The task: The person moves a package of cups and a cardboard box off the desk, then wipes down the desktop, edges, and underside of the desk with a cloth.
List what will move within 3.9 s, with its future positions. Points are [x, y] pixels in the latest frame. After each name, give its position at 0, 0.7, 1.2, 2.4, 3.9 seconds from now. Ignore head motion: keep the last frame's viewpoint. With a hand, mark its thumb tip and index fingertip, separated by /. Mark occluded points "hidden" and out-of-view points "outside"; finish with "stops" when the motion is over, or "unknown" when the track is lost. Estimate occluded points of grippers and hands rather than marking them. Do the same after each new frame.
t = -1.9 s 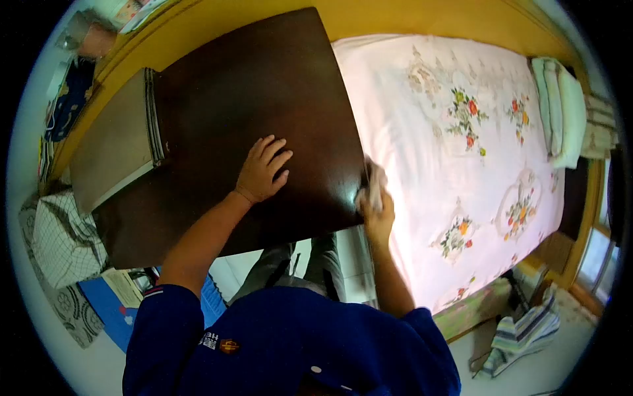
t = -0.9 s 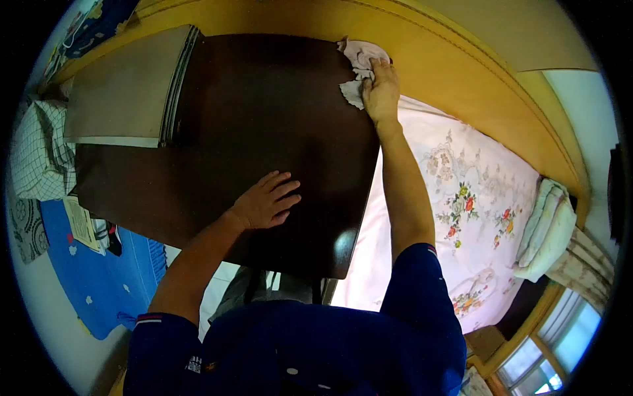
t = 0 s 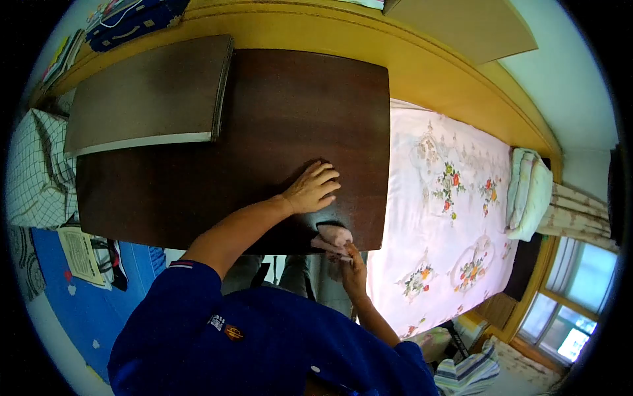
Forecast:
pink cleaning cloth: [333, 241] [271, 94] [258, 54] [258, 60] [394, 141]
left hand: [332, 201]/[339, 183] [286, 133]/[284, 104] [269, 60]/[251, 47] [272, 67]/[257, 72] [383, 152]/[399, 141]
right hand: [344, 258]/[347, 244] [362, 207]/[379, 198] [364, 206]/[379, 197] [363, 207]/[379, 198] [372, 212]/[388, 201]

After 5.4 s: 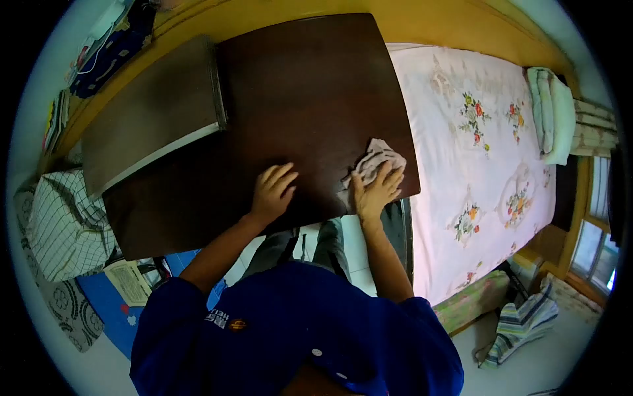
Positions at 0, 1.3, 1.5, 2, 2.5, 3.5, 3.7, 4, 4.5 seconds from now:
pink cleaning cloth: [377, 163] [385, 125] [316, 135] [355, 91] [250, 110] [371, 180] [281, 193] [228, 223] [254, 197]
left hand: [293, 190]/[296, 175] [242, 198]/[242, 187] [242, 199]/[242, 187] [243, 200]/[242, 187] [244, 200]/[243, 187] [198, 226]/[194, 217] [207, 236]/[203, 228] [203, 249]/[200, 240] [169, 227]/[161, 220]
right hand: [356, 172]/[390, 159] [377, 130]/[387, 116] [317, 159]/[314, 141] [352, 96]/[359, 83] [256, 136]/[240, 120] [360, 188]/[367, 181] [273, 211]/[271, 198] [241, 220]/[243, 207] [245, 213]/[253, 185]

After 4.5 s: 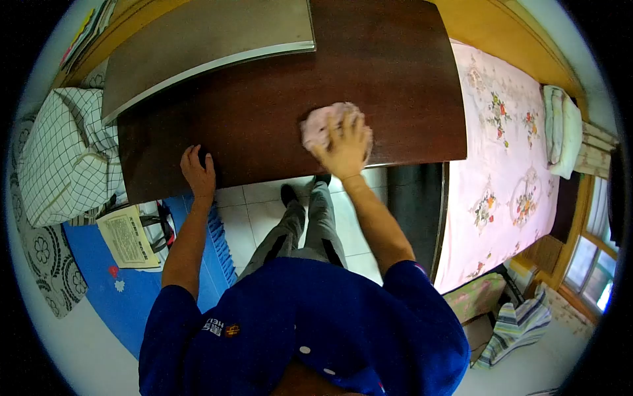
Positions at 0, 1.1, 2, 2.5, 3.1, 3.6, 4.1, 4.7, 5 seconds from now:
pink cleaning cloth: [331, 126] [320, 79] [141, 124] [134, 189] [279, 124] [367, 138] [184, 168] [273, 160] [380, 146]
left hand: [206, 156]/[197, 146] [211, 159]/[199, 148] [147, 202]/[142, 194] [128, 211]/[122, 208] [272, 167]/[269, 146] [281, 204]/[288, 195] [199, 206]/[203, 202] [248, 211]/[249, 206] [298, 224]/[299, 218]
right hand: [315, 142]/[332, 113] [310, 91]/[321, 72] [138, 136]/[141, 116] [134, 203]/[126, 193] [276, 145]/[274, 120] [358, 148]/[374, 135] [189, 181]/[183, 161] [272, 175]/[271, 156] [379, 157]/[389, 140]

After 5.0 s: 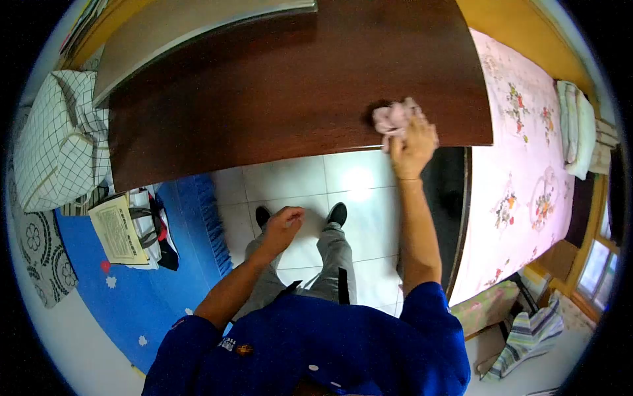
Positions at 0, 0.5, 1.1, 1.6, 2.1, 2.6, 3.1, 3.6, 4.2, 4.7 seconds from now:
pink cleaning cloth: [397, 121] [397, 132] [205, 177] [149, 183] [159, 161] [160, 162] [187, 159] [229, 150] [332, 132] [306, 134]
left hand: [297, 218]/[299, 211] [272, 187]/[273, 181] [219, 192]/[194, 183] [135, 196]/[128, 200] [142, 160]/[134, 166] [155, 154]/[138, 167] [178, 155]/[156, 162] [214, 139]/[192, 152] [339, 119]/[320, 119] [328, 131]/[329, 126]
right hand: [395, 134]/[407, 113] [392, 141]/[399, 120] [213, 177]/[203, 179] [212, 184]/[203, 187] [236, 179]/[233, 178] [258, 188]/[256, 186] [278, 194]/[276, 191] [281, 198]/[279, 194] [327, 174]/[329, 163] [317, 156]/[332, 132]

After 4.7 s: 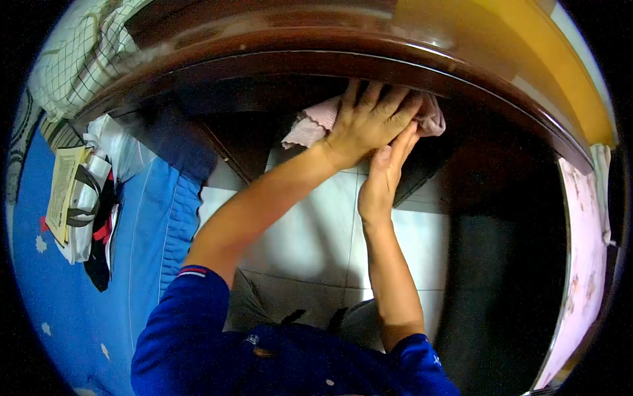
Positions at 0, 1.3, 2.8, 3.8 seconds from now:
pink cleaning cloth: [361, 117] [408, 108] [396, 214] [326, 105]
left hand: [400, 125]/[410, 97] [366, 115]/[362, 89] [383, 262]/[403, 242] [300, 214]/[306, 206]
right hand: [382, 148]/[410, 123] [405, 115]/[477, 115] [370, 212]/[377, 214] [281, 124]/[280, 115]

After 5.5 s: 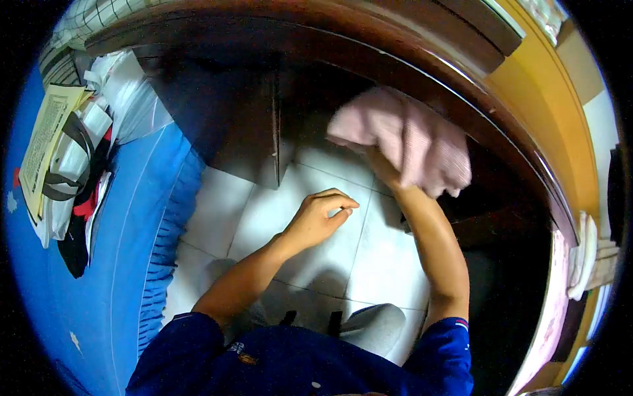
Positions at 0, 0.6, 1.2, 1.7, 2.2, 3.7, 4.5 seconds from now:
pink cleaning cloth: [405, 137] [450, 172] [524, 219] [494, 198] [506, 213] [513, 232] [462, 247]
left hand: [349, 213]/[355, 207] [347, 221]/[353, 216] [367, 241]/[372, 238] [477, 232]/[481, 204] [481, 236]/[483, 210] [466, 237]/[480, 201] [471, 241]/[480, 200]
right hand: [360, 135]/[363, 119] [481, 138]/[481, 142] [523, 202]/[529, 201] [493, 195]/[500, 187] [492, 216]/[494, 212] [507, 220]/[510, 219] [467, 250]/[469, 251]

